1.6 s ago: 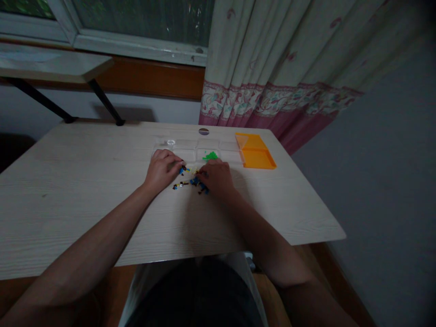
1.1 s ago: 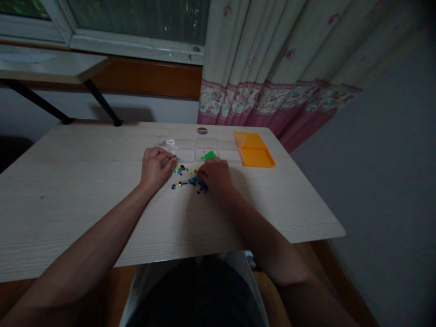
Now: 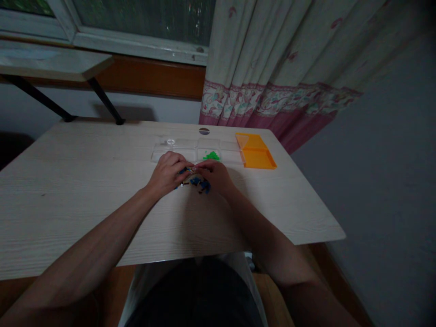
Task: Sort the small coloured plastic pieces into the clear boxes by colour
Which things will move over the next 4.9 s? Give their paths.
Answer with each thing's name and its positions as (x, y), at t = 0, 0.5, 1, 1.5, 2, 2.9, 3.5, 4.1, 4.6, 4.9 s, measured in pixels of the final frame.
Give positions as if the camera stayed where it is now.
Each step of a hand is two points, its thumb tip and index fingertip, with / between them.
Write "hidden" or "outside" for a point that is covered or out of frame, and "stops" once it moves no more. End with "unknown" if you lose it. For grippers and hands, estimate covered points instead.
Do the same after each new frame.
small dark plastic piece: (193, 167) (192, 168) (179, 157) (180, 157) hidden hidden hidden hidden hidden hidden
small dark plastic piece: hidden hidden hidden hidden hidden hidden hidden hidden (202, 176) (195, 171)
left hand: (192, 172)/(193, 166) (190, 169)/(188, 167) (177, 157)/(175, 158) (175, 157)/(174, 155) (180, 160)/(183, 156) (183, 162)/(183, 161) (173, 156)/(172, 156) (177, 158)/(180, 156) (182, 163)/(185, 160) (191, 172)/(195, 170)
right hand: (194, 168)/(192, 170) (197, 166)/(192, 169) (211, 177)/(208, 177) (207, 176)/(205, 177) (202, 173)/(200, 173) (204, 173)/(206, 174) (206, 173)/(206, 175) (208, 174)/(207, 176) (205, 175)/(204, 176) (199, 173)/(197, 173)

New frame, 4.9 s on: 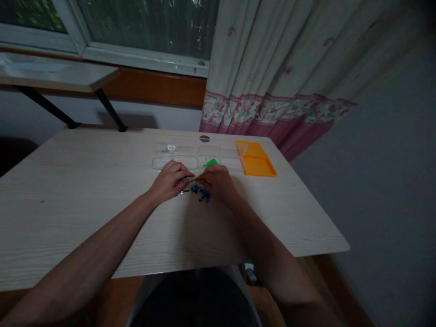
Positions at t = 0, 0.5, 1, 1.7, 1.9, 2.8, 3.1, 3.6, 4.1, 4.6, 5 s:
small dark plastic piece: (195, 178) (191, 177) (185, 168) (178, 164) hidden hidden hidden hidden hidden hidden hidden
small dark plastic piece: hidden hidden hidden hidden (197, 179) (192, 176) (190, 175) (179, 164) hidden hidden hidden
left hand: (191, 180)/(195, 177) (189, 177)/(190, 178) (184, 169)/(184, 169) (176, 164)/(177, 164) (173, 163)/(175, 162) (190, 176)/(192, 179) (189, 176)/(190, 176) (177, 164)/(178, 163) (175, 164)/(177, 162) (177, 166)/(182, 161) (192, 178)/(195, 177)

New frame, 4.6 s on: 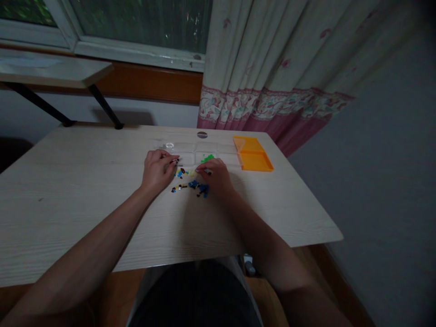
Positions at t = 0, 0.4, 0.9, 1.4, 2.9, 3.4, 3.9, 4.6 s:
small dark plastic piece: (197, 170) (191, 170) (188, 169) (185, 167) hidden hidden hidden hidden
small dark brown plastic piece: hidden hidden hidden hidden (195, 171) (190, 171) (185, 164) hidden
left hand: (175, 163)/(179, 158) (189, 174)/(193, 173) (188, 172)/(189, 172) (183, 167)/(184, 166) (180, 164)/(182, 163) (188, 172)/(188, 173) (183, 167)/(183, 167) (171, 158)/(170, 160)
right hand: (198, 169)/(197, 170) (192, 170)/(191, 170) (190, 172)/(186, 169) (208, 166)/(202, 164) (195, 173)/(196, 170) (190, 174)/(191, 170) (197, 168)/(195, 166) (212, 172)/(212, 173)

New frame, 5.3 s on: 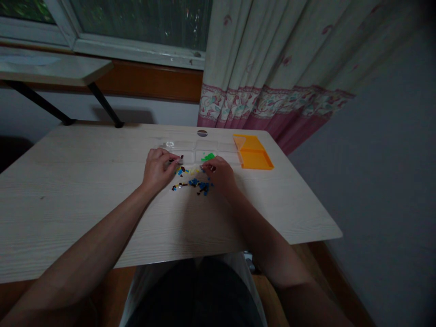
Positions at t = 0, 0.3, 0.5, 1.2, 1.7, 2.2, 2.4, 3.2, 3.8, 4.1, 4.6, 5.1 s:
small dark plastic piece: (202, 166) (195, 169) (192, 170) (176, 157) hidden hidden hidden hidden hidden hidden hidden hidden
small black plastic piece: hidden hidden hidden hidden (186, 173) (188, 173) (189, 173) (193, 166) (190, 167) (189, 167) (186, 164) (174, 157)
left hand: (178, 160)/(178, 159) (190, 173)/(191, 168) (191, 174)/(190, 170) (176, 157)/(176, 158) (176, 157)/(175, 159) (177, 158)/(177, 159) (176, 158)/(176, 159) (172, 157)/(175, 153) (189, 171)/(189, 167) (189, 171)/(189, 167) (184, 166)/(186, 164) (174, 158)/(175, 156)
right hand: (204, 166)/(202, 168) (196, 167)/(195, 170) (193, 170)/(192, 172) (190, 175)/(185, 168) (191, 175)/(188, 169) (190, 175)/(187, 174) (189, 175)/(189, 174) (193, 167)/(192, 168) (189, 166)/(191, 168) (190, 167)/(192, 169) (193, 163)/(196, 164) (193, 162)/(194, 164)

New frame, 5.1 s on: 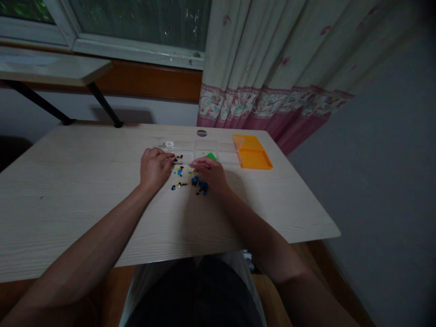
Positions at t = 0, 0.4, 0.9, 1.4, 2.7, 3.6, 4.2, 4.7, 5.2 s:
small white plastic piece: hidden (194, 164) (191, 166) (189, 167) (175, 156) hidden hidden hidden hidden
small white plastic piece: hidden hidden hidden hidden hidden (183, 175) (189, 165) (187, 166) (180, 160)
left hand: (173, 158)/(174, 156) (173, 157)/(174, 153) (189, 171)/(190, 166) (185, 168)/(187, 166) (173, 156)/(174, 155) (170, 156)/(173, 154) (186, 169)/(188, 164) (187, 169)/(186, 167) (180, 162)/(180, 161)
right hand: (192, 162)/(193, 164) (193, 160)/(195, 166) (190, 163)/(192, 171) (188, 164)/(186, 172) (184, 177)/(183, 176) (183, 176)/(183, 177) (188, 167)/(188, 168) (188, 167)/(188, 168) (182, 186)/(180, 185)

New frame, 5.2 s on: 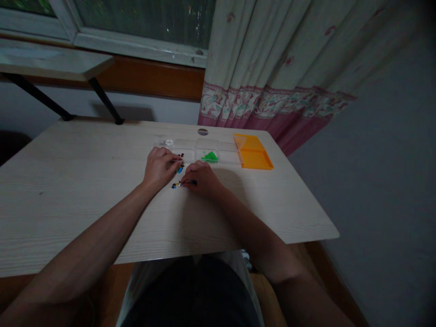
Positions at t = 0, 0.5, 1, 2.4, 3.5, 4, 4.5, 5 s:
small white plastic piece: (179, 184) (180, 183) (184, 173) (187, 170) (188, 164) (187, 164) (182, 160) (177, 156)
left hand: (181, 161)/(180, 159) (180, 160)/(180, 158) (174, 157)/(173, 154) (182, 161)/(181, 159) (185, 165)/(188, 162) (186, 167)/(188, 167) (180, 160)/(182, 160) (175, 155)/(176, 155)
right hand: (183, 184)/(181, 183) (182, 183)/(180, 183) (184, 173)/(184, 173) (187, 170)/(187, 170) (188, 166)/(188, 166) (189, 166)/(187, 165) (187, 172)/(188, 170) (188, 183)/(186, 182)

